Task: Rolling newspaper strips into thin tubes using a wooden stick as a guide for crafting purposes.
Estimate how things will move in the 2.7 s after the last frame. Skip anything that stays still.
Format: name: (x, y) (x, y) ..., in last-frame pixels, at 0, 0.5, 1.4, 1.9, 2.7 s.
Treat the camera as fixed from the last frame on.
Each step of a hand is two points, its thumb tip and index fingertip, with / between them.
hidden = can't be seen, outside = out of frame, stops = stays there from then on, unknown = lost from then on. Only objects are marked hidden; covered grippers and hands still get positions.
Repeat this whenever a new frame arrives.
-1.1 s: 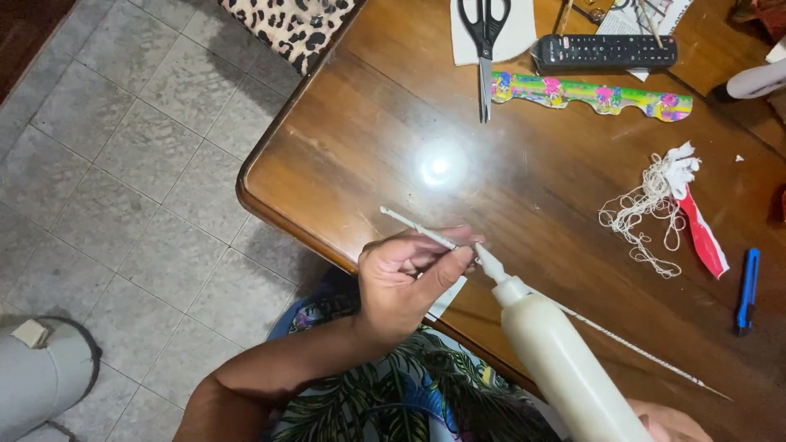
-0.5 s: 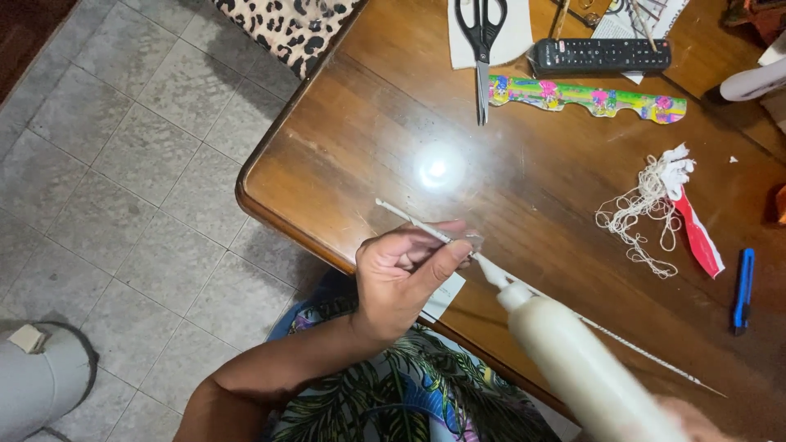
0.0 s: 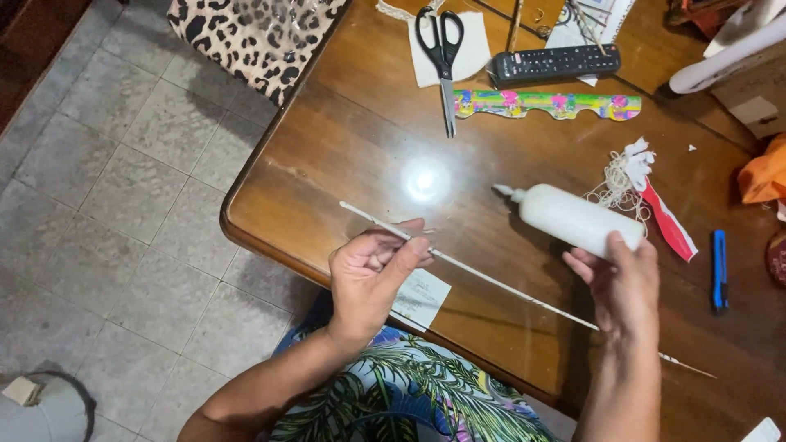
thin rolled newspaper tube on a stick: (526, 297) (474, 291) (474, 301) (467, 294) (502, 292)
white glue bottle: (575, 220) (561, 201) stops
left hand: (421, 250)/(423, 238) (447, 252)/(449, 228) (449, 260)/(458, 241) (437, 245)/(444, 230) (426, 227)/(423, 215)
right hand: (616, 234)/(618, 227) (492, 352)/(501, 261) (461, 324)/(452, 234) (454, 329)/(453, 250) (495, 295)/(509, 273)

